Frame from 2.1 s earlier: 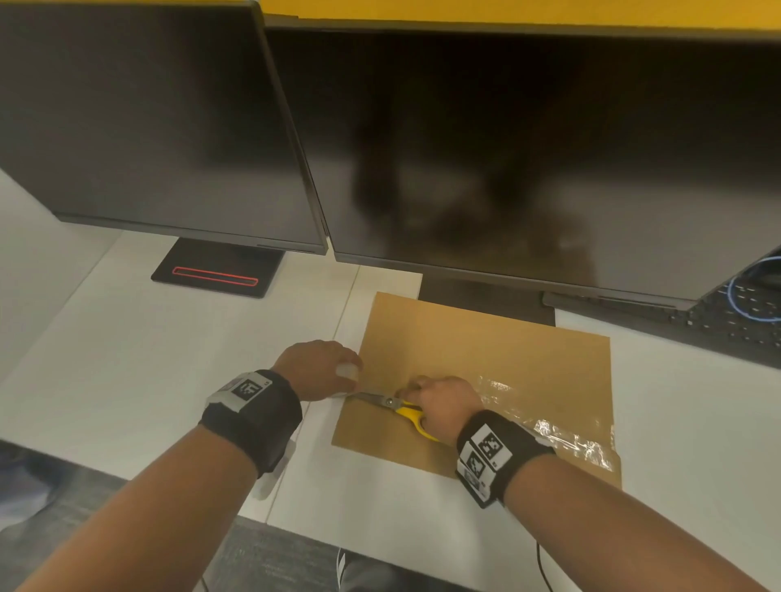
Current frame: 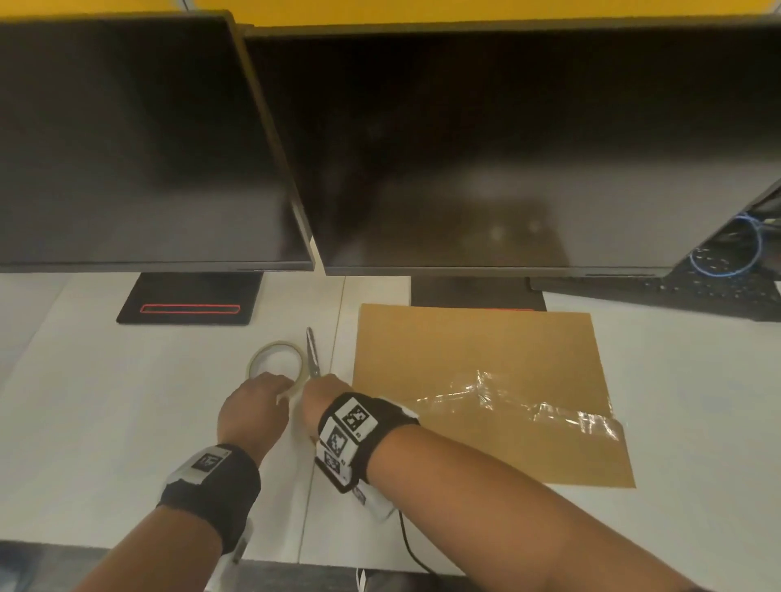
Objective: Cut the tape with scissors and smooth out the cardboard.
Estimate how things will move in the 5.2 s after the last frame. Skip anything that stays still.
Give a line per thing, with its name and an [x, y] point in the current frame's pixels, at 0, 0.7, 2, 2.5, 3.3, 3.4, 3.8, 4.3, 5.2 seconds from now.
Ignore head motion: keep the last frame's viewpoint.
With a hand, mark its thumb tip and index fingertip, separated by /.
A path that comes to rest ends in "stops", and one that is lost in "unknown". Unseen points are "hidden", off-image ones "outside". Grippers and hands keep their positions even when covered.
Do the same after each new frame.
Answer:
yellow-handled scissors: [315, 370] [335, 390] stops
brown cardboard sheet: [488, 391] [488, 391] [488, 391] [488, 391] [496, 406] [497, 400] [527, 451] [548, 428] [517, 405]
left hand: [282, 392]/[291, 381] [396, 441]/[385, 397] [481, 432]/[458, 384] [484, 433]/[458, 384] [409, 398]/[374, 373] [400, 389]/[383, 362] [426, 351]/[455, 322] [500, 297]/[429, 217] [403, 334]/[372, 333]
right hand: [312, 407]/[318, 394] [416, 421]/[390, 386] [504, 433]/[498, 384] [562, 450]/[556, 393] [565, 437]/[563, 405] [549, 403]/[545, 378] [479, 331]/[473, 250] [554, 273]/[559, 260] [644, 357]/[649, 364]

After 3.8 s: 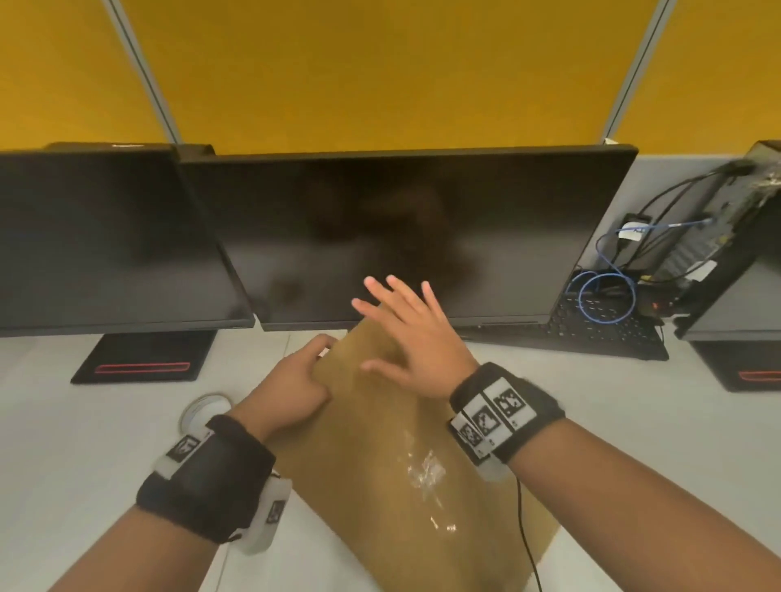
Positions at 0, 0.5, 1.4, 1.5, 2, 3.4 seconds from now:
brown cardboard sheet: [409, 470] [423, 446] [426, 441] [423, 442] [417, 441] [409, 448]
left hand: [326, 386]/[346, 359] [377, 336]/[322, 278] [326, 379]/[303, 382] [323, 399]/[315, 393] [315, 397]/[307, 383] [314, 405]/[311, 406]
right hand: [361, 364]/[354, 301] [418, 316]/[425, 307] [527, 390]/[536, 397] [526, 401]/[536, 408] [529, 424]/[539, 413] [508, 434]/[498, 413]

